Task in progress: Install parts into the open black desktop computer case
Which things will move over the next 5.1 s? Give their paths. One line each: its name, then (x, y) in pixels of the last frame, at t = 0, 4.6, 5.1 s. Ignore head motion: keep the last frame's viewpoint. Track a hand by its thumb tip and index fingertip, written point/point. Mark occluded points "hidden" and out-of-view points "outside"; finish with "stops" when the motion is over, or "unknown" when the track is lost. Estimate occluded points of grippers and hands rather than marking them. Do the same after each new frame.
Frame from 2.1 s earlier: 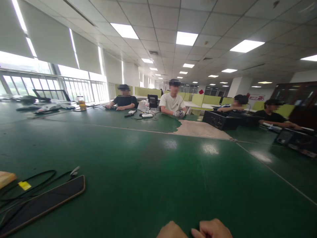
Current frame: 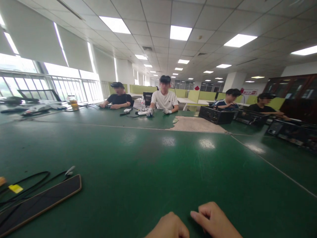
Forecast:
right hand: (191, 212)/(206, 229) (191, 212)/(200, 227) (192, 212)/(199, 227)

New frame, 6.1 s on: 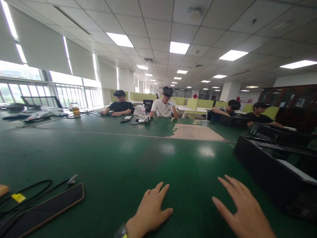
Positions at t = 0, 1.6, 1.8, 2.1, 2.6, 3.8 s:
black CPU cooler fan: hidden (184, 208) (188, 221) outside stops
left hand: (171, 212)/(168, 185) (194, 225)/(192, 209) unknown
right hand: (217, 194)/(220, 177) (195, 195)/(193, 191) (194, 196)/(190, 191) (197, 200)/(192, 195) (198, 202)/(196, 196) (200, 204)/(196, 197)

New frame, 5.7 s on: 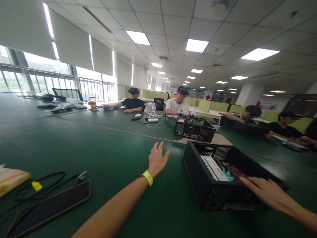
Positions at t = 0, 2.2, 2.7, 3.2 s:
black computer case with teal fan: (230, 175) (205, 209) stops
left hand: (168, 150)/(163, 142) (200, 198)/(201, 202) unknown
right hand: (242, 179)/(242, 182) (213, 202)/(199, 193) (206, 195)/(203, 195) (207, 197)/(204, 193)

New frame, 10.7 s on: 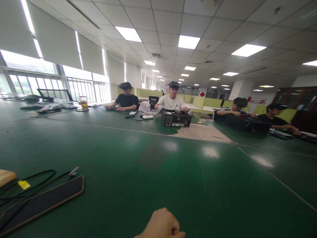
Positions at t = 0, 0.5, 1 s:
left hand: (182, 236)/outside (182, 237)/outside (160, 150)/(148, 165)

